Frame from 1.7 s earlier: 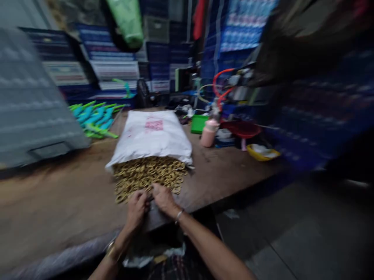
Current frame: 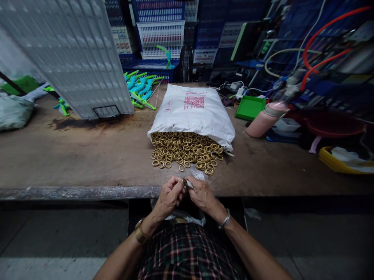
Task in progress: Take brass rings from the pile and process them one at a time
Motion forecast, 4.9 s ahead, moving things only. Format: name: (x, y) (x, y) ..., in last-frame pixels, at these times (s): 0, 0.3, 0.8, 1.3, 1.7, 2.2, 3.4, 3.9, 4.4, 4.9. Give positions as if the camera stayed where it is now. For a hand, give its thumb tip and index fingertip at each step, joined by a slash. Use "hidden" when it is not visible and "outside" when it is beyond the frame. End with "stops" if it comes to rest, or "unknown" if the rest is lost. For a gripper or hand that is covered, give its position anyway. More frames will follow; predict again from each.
small white-handled trimming knife: (189, 184) (189, 184) (186, 175) (179, 169) (191, 172) (187, 177) (180, 186) (190, 168) (192, 170) (187, 174)
handful of brass rings: hidden hidden (174, 212) (163, 196) (164, 193) (163, 191) hidden (168, 195) (166, 193) (165, 186)
brass ring: (184, 183) (184, 183) (182, 192) hidden hidden hidden hidden hidden hidden hidden
brass ring: (182, 168) (182, 168) (182, 168) (181, 173) (180, 177) (176, 185) (174, 183) hidden hidden hidden
brass ring: hidden hidden hidden hidden hidden hidden hidden hidden (186, 172) (175, 181)
left hand: (184, 180)/(182, 189) (184, 181)/(182, 188) (180, 191)/(181, 200) (165, 182)/(168, 185) (171, 177)/(171, 175) (175, 182)/(174, 190) (175, 182)/(174, 188) (173, 179)/(174, 186) (171, 180)/(172, 183) (175, 180)/(175, 184)
right hand: (191, 188)/(187, 189) (191, 189)/(187, 189) (190, 179)/(185, 176) (186, 170)/(183, 169) (182, 173)/(184, 178) (178, 179)/(182, 187) (184, 190)/(179, 187) (191, 170)/(192, 167) (189, 171)/(189, 174) (178, 177)/(181, 183)

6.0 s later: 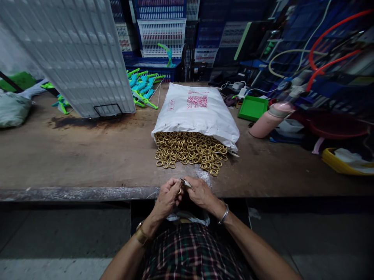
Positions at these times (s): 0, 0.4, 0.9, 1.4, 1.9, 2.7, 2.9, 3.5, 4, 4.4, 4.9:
small white-handled trimming knife: (187, 184) (187, 184) (186, 159) (181, 157) (187, 164) (171, 167) (172, 168) (179, 159) (186, 164) (188, 164) (185, 168)
handful of brass rings: (177, 194) (179, 197) (170, 195) (166, 193) (167, 193) (165, 190) (164, 190) hidden hidden hidden hidden
brass ring: hidden hidden hidden hidden hidden hidden hidden hidden (177, 168) (179, 171) (177, 177)
left hand: (182, 181)/(180, 186) (183, 185)/(181, 192) (173, 180)/(174, 184) (169, 180)/(171, 183) (171, 178)/(169, 183) (169, 178)/(168, 179) (169, 176)/(168, 177) (171, 166)/(168, 164) (177, 167)/(178, 169) (178, 170)/(180, 171) (177, 175)/(177, 178)
right hand: (189, 187)/(185, 188) (190, 187)/(185, 186) (185, 160)/(185, 155) (183, 158)/(182, 157) (188, 165)/(187, 168) (177, 167)/(173, 167) (177, 169)/(174, 166) (180, 163)/(177, 164) (178, 166)/(180, 170) (179, 166)/(181, 171) (177, 170)/(179, 174)

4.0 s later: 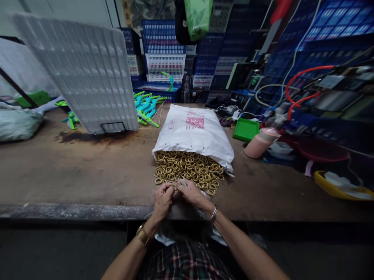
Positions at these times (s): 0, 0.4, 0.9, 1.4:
small white-handled trimming knife: (183, 183) (185, 183) (182, 187) (181, 190)
brass ring: (175, 187) (177, 190) (174, 196) (175, 198)
left hand: (175, 185)/(176, 187) (176, 189)/(178, 190) (175, 194)/(175, 197) (175, 197)/(174, 204)
right hand: (176, 184)/(178, 189) (177, 185)/(179, 190) (175, 189)/(177, 193) (175, 191)/(175, 197)

